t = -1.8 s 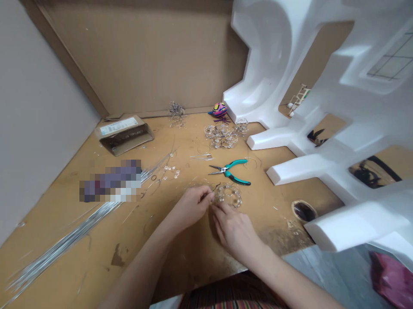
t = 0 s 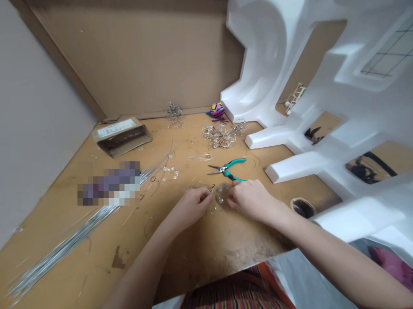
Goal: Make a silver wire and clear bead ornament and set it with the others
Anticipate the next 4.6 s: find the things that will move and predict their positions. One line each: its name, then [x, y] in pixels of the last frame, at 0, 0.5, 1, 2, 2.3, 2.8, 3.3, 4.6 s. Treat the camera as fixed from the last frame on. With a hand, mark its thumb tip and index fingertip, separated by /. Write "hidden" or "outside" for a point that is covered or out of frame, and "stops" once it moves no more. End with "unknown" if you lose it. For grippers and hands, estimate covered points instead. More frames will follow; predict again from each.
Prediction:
silver wire and clear bead ornament: [221, 197] [217, 199] [217, 200] [218, 208] [218, 208] [223, 211] [228, 211] [240, 202]
left hand: [213, 197]/[210, 207] [218, 203]/[218, 209] [213, 205]/[214, 207] [211, 208]/[211, 213] [213, 206]/[211, 211] [214, 205]/[211, 212] [212, 204]/[209, 209] [211, 192]/[213, 197]
right hand: [231, 197]/[237, 200] [224, 200]/[225, 209] [234, 195]/[221, 191] [238, 203]/[235, 206] [233, 210]/[239, 220] [242, 211]/[237, 213] [244, 205]/[235, 206] [240, 196]/[238, 194]

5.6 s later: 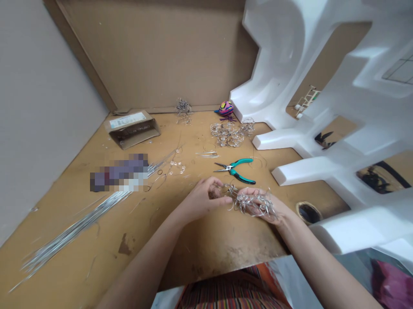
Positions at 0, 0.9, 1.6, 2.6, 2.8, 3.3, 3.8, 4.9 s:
silver wire and clear bead ornament: [244, 199] [246, 205] [228, 211] [223, 210] [217, 209] [224, 217] [227, 232] [222, 210]
left hand: [230, 201]/[223, 188] [228, 208]/[231, 190] [216, 201]/[224, 204] [219, 204]/[225, 202] [217, 199]/[220, 202] [226, 204]/[224, 206] [231, 209]/[232, 206] [220, 200]/[224, 204]
right hand: [244, 197]/[240, 198] [245, 199]/[241, 200] [244, 209]/[243, 211] [228, 200]/[227, 200] [224, 199]/[223, 201] [193, 167]/[191, 172] [191, 191]/[188, 190] [234, 198]/[230, 204]

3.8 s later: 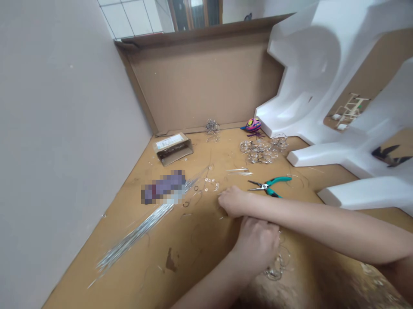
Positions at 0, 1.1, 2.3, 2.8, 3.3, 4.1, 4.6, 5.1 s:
silver wire and clear bead ornament: [276, 260] [267, 234] [273, 244] [270, 227] [272, 229] [272, 228] [267, 235] [258, 215]
left hand: [277, 233]/[277, 230] [263, 222]/[268, 226] [279, 233]/[278, 241] [266, 222]/[272, 230] [268, 222]/[271, 228] [273, 216]/[275, 220] [269, 212]/[270, 214] [255, 202]/[256, 204]
right hand: [229, 209]/[225, 207] [279, 220]/[275, 227] [273, 228]/[272, 222] [282, 232]/[277, 235] [280, 222]/[279, 226] [274, 225]/[271, 230] [270, 217]/[274, 231] [256, 199]/[258, 209]

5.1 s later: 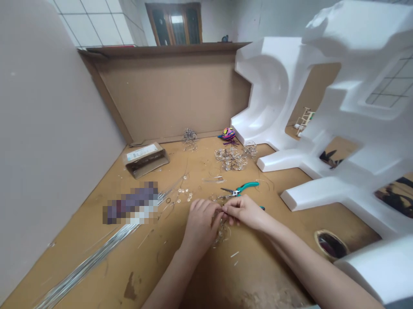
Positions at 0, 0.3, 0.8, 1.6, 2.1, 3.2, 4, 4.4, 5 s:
silver wire and clear bead ornament: [223, 225] [224, 220] [225, 221] [222, 228] [224, 227] [233, 216] [232, 228] [231, 231] [233, 242]
left hand: [221, 212]/[222, 213] [221, 211]/[222, 215] [223, 215]/[225, 218] [218, 210]/[223, 204] [218, 210]/[221, 214] [221, 211]/[222, 215] [222, 214]/[223, 217] [223, 214]/[226, 217] [232, 221]/[231, 222]
right hand: [220, 209]/[224, 219] [221, 207]/[224, 215] [226, 214]/[228, 213] [226, 208]/[222, 211] [225, 208]/[222, 211] [234, 203]/[231, 206] [231, 212]/[230, 205] [227, 217]/[228, 220] [232, 223]/[230, 222]

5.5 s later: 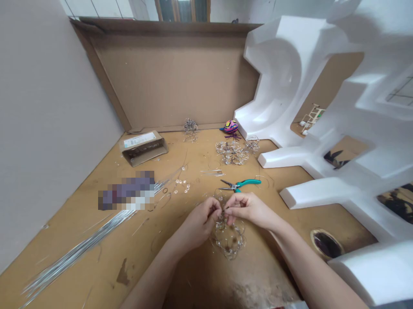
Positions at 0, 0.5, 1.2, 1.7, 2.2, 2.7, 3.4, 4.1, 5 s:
silver wire and clear bead ornament: [227, 229] [224, 223] [228, 232] [227, 234] [220, 217] [226, 226] [227, 226] [223, 208] [217, 187]
left hand: [220, 211]/[220, 216] [220, 213]/[223, 216] [222, 206]/[224, 202] [220, 205]/[223, 209] [201, 196]/[203, 199] [208, 201]/[210, 205] [205, 199]/[205, 201] [207, 198]/[208, 198] [225, 213]/[234, 208]
right hand: [226, 211]/[227, 211] [225, 212]/[230, 209] [229, 206]/[226, 209] [227, 208]/[225, 210] [231, 210]/[234, 212] [233, 203]/[236, 205] [240, 210]/[239, 212] [236, 199]/[243, 205] [235, 192]/[230, 186]

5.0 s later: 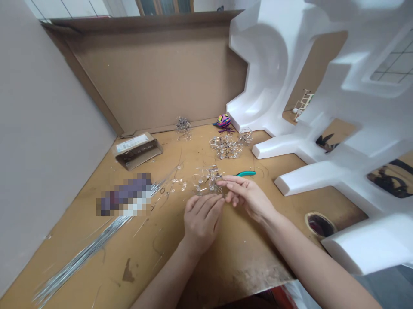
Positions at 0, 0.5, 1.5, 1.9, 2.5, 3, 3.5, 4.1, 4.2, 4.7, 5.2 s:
silver wire and clear bead ornament: [210, 182] [211, 190] [218, 177] [222, 170] [219, 176] [213, 177] [209, 178] [207, 177] [205, 178] [200, 182] [201, 187]
left hand: [219, 206]/[227, 201] [202, 193]/[205, 185] [227, 211]/[233, 200] [227, 214]/[234, 197] [217, 203]/[219, 199] [216, 196]/[210, 183] [214, 196]/[208, 185] [210, 193]/[206, 184] [210, 193]/[205, 184] [192, 186]/[181, 177] [185, 184]/[187, 185]
right hand: [227, 185]/[223, 180] [226, 187]/[222, 189] [233, 179]/[232, 180] [242, 172]/[242, 174] [244, 176]/[242, 178] [240, 182]/[240, 186] [232, 184]/[232, 182] [231, 193]/[227, 184] [231, 194]/[227, 184] [228, 198]/[224, 191] [229, 202]/[224, 194]

